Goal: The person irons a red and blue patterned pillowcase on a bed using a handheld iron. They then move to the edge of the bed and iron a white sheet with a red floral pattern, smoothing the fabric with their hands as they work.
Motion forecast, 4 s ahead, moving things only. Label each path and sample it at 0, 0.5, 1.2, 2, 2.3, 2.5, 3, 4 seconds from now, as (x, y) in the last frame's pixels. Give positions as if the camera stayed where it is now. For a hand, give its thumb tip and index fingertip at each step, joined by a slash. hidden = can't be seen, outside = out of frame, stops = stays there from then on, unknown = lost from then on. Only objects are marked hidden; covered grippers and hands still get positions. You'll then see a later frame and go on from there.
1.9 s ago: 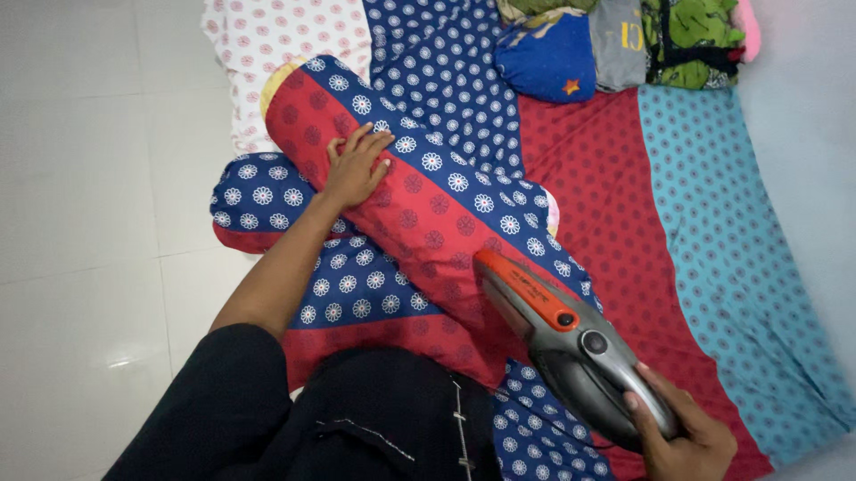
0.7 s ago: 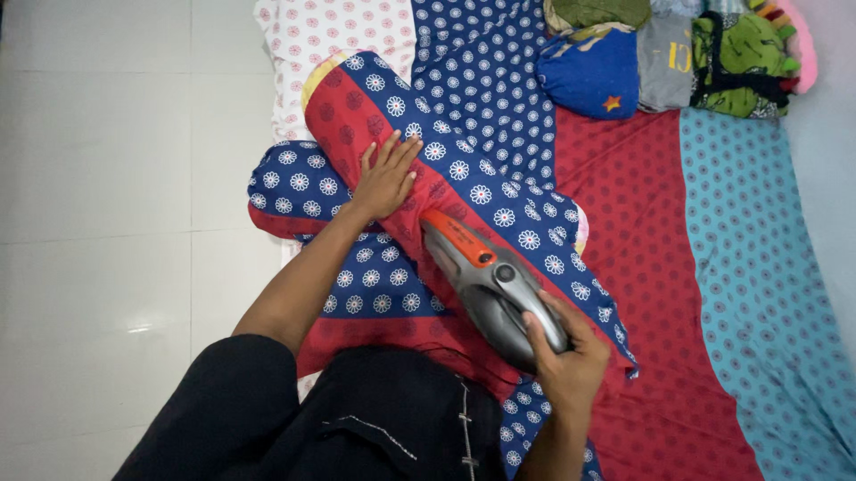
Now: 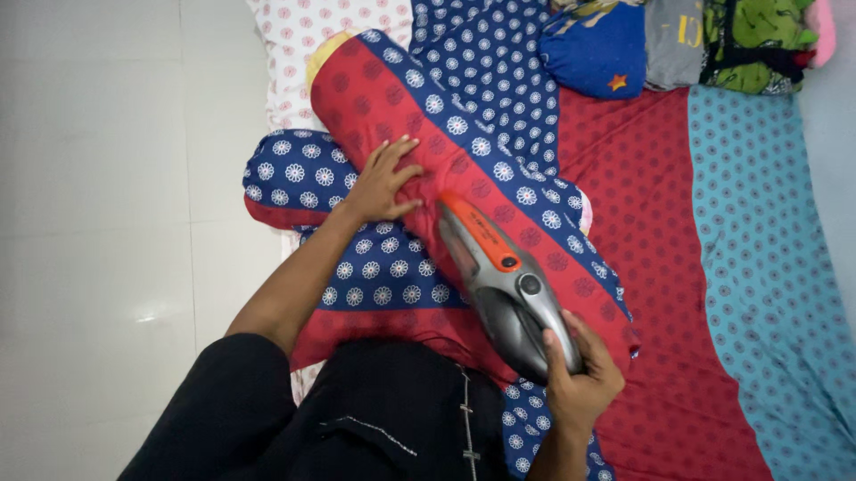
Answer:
gray and orange handheld vacuum: (510, 285) (554, 300) (566, 312) (545, 283) (478, 269) (399, 264) (346, 269) (463, 278)
red and blue floral bolster: (461, 194) (464, 178) (439, 224) (439, 213) (430, 218) (434, 220) (439, 230) (440, 219)
left hand: (418, 201)/(419, 172) (443, 157)/(448, 147) (419, 202)/(410, 190) (252, 173)/(224, 182) (224, 171)/(225, 185) (216, 176)/(221, 192) (209, 199)/(216, 216) (228, 169)/(224, 181)
right hand: (549, 332)/(570, 314) (613, 366)/(635, 350) (637, 362)/(648, 350) (593, 326)/(616, 308) (537, 301)/(553, 275) (452, 288)/(460, 254) (396, 288)/(402, 249) (511, 316)/(530, 283)

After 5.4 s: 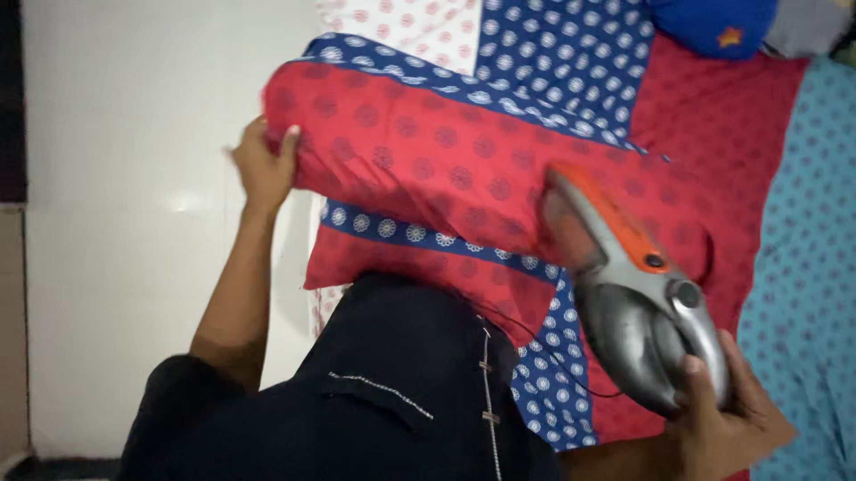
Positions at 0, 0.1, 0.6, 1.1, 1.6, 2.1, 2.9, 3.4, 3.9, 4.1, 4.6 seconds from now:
gray and orange handheld vacuum: (634, 291) (592, 274) (448, 208) (428, 210) (444, 192) (543, 228) (614, 232) (637, 226) (626, 226) (586, 232) (594, 239)
red and blue floral bolster: (481, 163) (479, 168) (480, 161) (469, 155) (475, 145) (464, 136) (482, 121) (512, 101) (538, 69) (529, 64) (531, 73)
left hand: (296, 125)/(275, 117) (278, 125)/(269, 135) (251, 83)/(254, 107) (288, 166)/(273, 153) (259, 120)/(281, 122) (275, 108)/(273, 130) (342, 146)/(255, 81) (315, 66)/(301, 76) (325, 18)/(311, 35) (340, 40)/(317, 51) (332, 52)/(329, 68)
right hand: (690, 361)/(723, 339) (656, 340)/(685, 314) (496, 256)/(520, 219) (481, 253)/(500, 216) (505, 236)/(529, 201) (609, 284)/(641, 254) (664, 293)/(695, 273) (686, 288)/(721, 273) (672, 279)/(705, 265) (609, 270)/(638, 257) (612, 277)/(639, 266)

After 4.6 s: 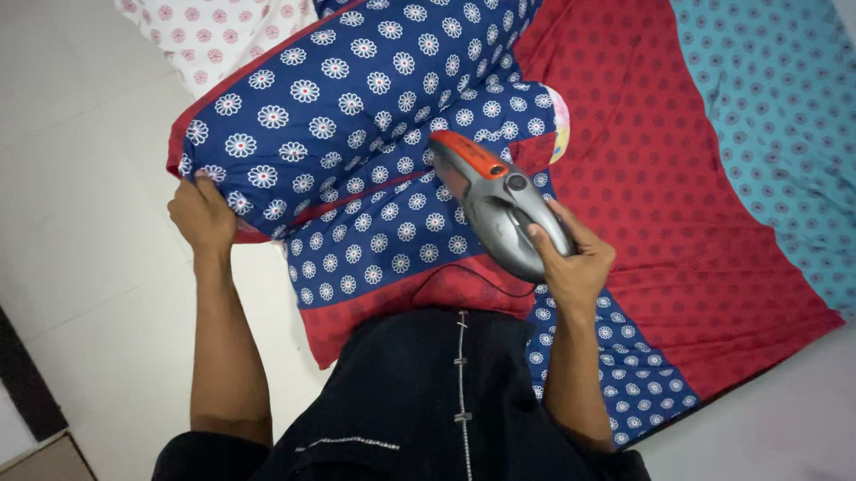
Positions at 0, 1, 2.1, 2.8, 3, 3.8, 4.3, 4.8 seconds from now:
gray and orange handheld vacuum: (500, 203) (358, 209) (471, 210) (556, 204) (535, 188) (532, 180) (534, 182) (542, 185)
red and blue floral bolster: (354, 100) (311, 102) (302, 66) (245, 35) stops
red and blue floral bolster: (408, 160) (408, 160) (408, 160) (408, 160) (408, 160) (391, 141) stops
left hand: (200, 174)/(210, 186) (213, 191)/(233, 207) (171, 103)/(164, 97) (355, 195)/(325, 147) (354, 190)/(325, 143) (377, 156)/(367, 124) (369, 144)/(371, 131) (369, 137)/(370, 132)
right hand: (532, 228)/(552, 203) (428, 235)/(437, 200) (521, 236)/(536, 213) (588, 231)/(610, 218) (564, 213)/(583, 196) (552, 207)/(562, 189) (551, 210)/(562, 190) (572, 212)/(576, 196)

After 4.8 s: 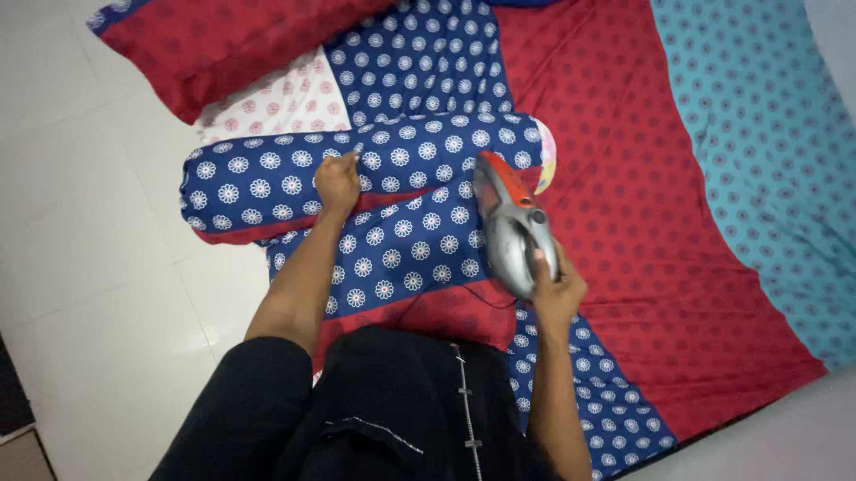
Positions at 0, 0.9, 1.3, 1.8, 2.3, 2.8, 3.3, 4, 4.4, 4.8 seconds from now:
gray and orange handheld vacuum: (514, 222) (479, 251) (485, 244) (508, 271) (469, 286) (493, 288) (510, 298) (482, 257) (470, 276) (467, 284)
red and blue floral bolster: (366, 170) (252, 161) stops
red and blue floral pillow: (401, 270) (394, 278) (396, 275) (391, 271) (393, 268) (377, 259) (381, 282) (351, 230) (365, 232) (368, 239)
left hand: (353, 158)/(355, 154) (373, 226)/(361, 230) (382, 223)/(365, 218) (370, 217)/(356, 235) (394, 245)/(364, 210) (368, 220)/(361, 222) (414, 320)/(406, 311) (383, 245)/(387, 246) (412, 304)/(407, 289) (375, 266)/(357, 233)
right hand: (540, 250)/(546, 235) (506, 274)/(517, 258) (508, 266)/(518, 251) (553, 296)/(563, 277) (501, 307)/(512, 286) (537, 311)/(546, 287) (565, 342)/(575, 315) (544, 307)/(556, 276) (511, 299)/(522, 278) (502, 323)/(500, 322)

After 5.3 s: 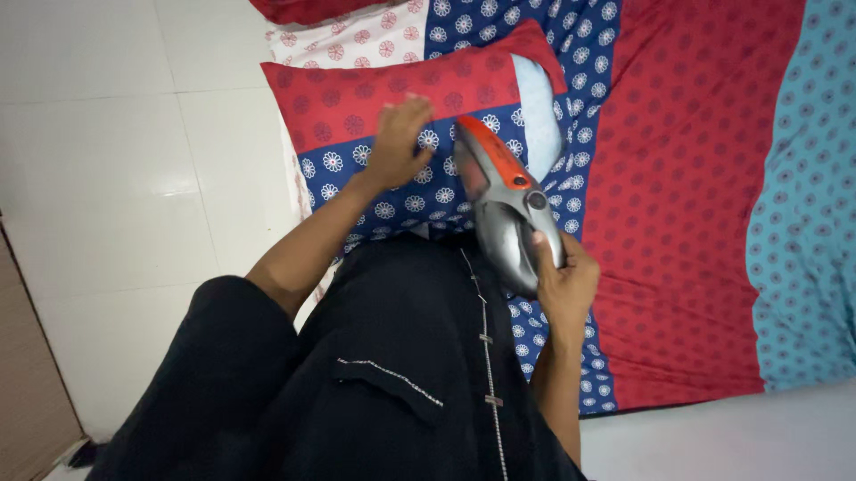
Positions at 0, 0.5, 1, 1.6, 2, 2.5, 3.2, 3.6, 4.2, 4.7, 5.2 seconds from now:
gray and orange handheld vacuum: (507, 203) (510, 201) (525, 208) (508, 213) (583, 240) (595, 265) (615, 247) (620, 241) (549, 217) (481, 174) (513, 221)
red and blue floral pillow: (421, 136) (430, 139) (436, 132) (440, 115) (444, 122) (444, 122) (441, 118) (439, 116) (438, 120) (440, 124) (454, 98)
left hand: (431, 151)/(432, 107) (353, 126)/(312, 121) (372, 131)/(316, 104) (361, 94)/(311, 63) (461, 140)/(444, 73) (555, 158)/(569, 120) (561, 133)/(565, 127) (545, 124)/(538, 128) (394, 104)/(382, 76) (341, 121)/(334, 118) (361, 67)/(334, 90)
right hand: (540, 233)/(544, 230) (526, 231)/(536, 216) (554, 241)/(567, 231) (539, 245)/(550, 232) (605, 274)/(608, 267) (619, 306)/(619, 296) (635, 292)/(641, 281) (640, 285)/(645, 275) (571, 258)/(581, 241) (501, 218)/(513, 192) (553, 253)/(563, 233)

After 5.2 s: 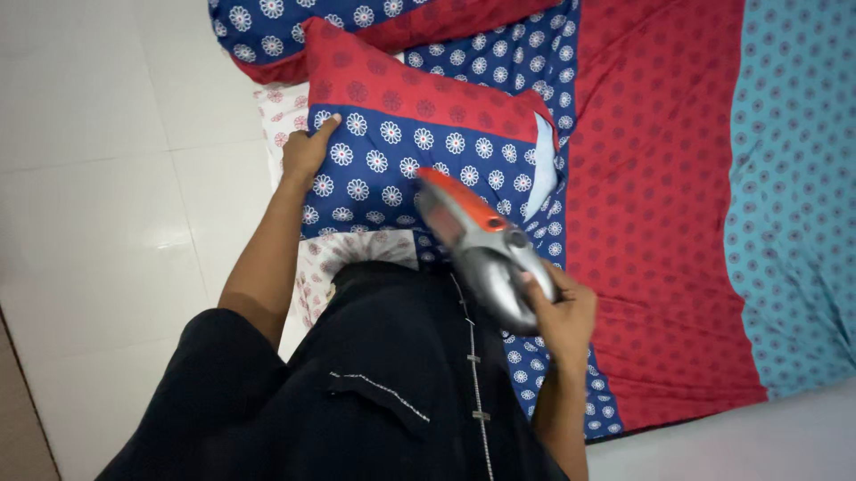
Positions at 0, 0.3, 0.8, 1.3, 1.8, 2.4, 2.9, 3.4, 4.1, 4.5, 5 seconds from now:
gray and orange handheld vacuum: (486, 249) (567, 236) (684, 263) (558, 242) (513, 225) (507, 198) (448, 192) (448, 162) (536, 154) (543, 153) (523, 124)
red and blue floral pillow: (425, 140) (426, 128) (533, 100) (467, 143) stops
left hand: (337, 119)/(315, 140) (359, 117)/(336, 118) (456, 140)/(469, 126) (388, 198)/(369, 157) (425, 185)/(404, 137) (447, 183)/(435, 137) (387, 186)/(351, 173) (458, 168)/(457, 142) (470, 190)/(461, 133) (469, 185)/(465, 125) (464, 175)/(463, 116)
right hand: (525, 276)/(534, 257) (598, 272)/(600, 261) (725, 335)/(705, 351) (586, 284)/(592, 272) (536, 265)/(546, 251) (517, 231)/(537, 208) (455, 210)/(470, 197) (459, 211)/(481, 190) (544, 203)/(563, 188) (546, 197)/(546, 193) (526, 162)/(530, 164)

